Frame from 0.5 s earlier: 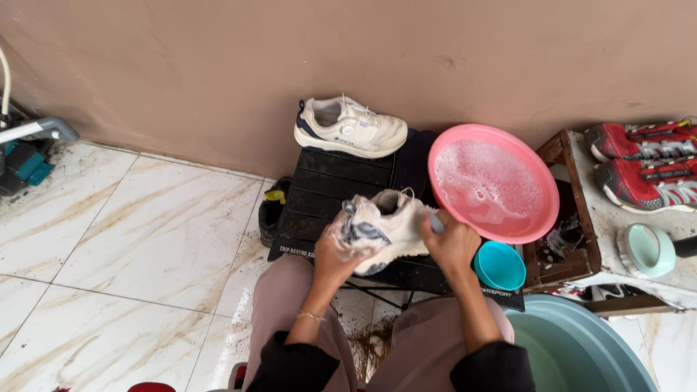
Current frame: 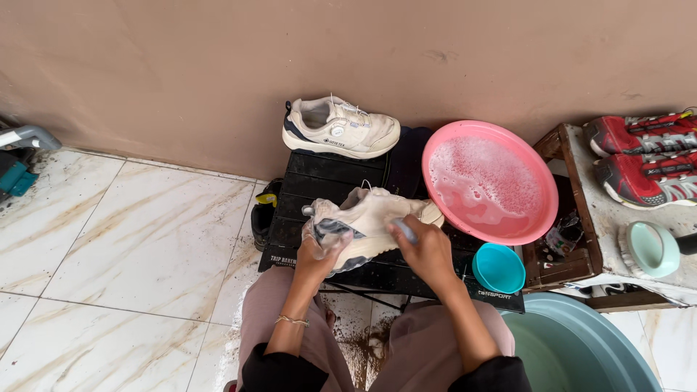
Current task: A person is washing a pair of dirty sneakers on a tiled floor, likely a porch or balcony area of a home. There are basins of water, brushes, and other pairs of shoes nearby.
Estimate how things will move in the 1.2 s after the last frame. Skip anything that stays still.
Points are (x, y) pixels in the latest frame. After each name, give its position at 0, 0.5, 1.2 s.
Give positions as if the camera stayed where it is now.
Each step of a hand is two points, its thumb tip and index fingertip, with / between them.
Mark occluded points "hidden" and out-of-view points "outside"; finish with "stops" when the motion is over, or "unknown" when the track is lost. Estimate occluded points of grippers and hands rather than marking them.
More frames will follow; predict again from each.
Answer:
gray scrub brush: (404, 230) (375, 216) (398, 208)
left hand: (354, 234)/(315, 219) (361, 243)/(324, 223) (369, 244)/(333, 221)
right hand: (390, 229)/(399, 229) (363, 236)/(361, 234) (373, 228)/(381, 232)

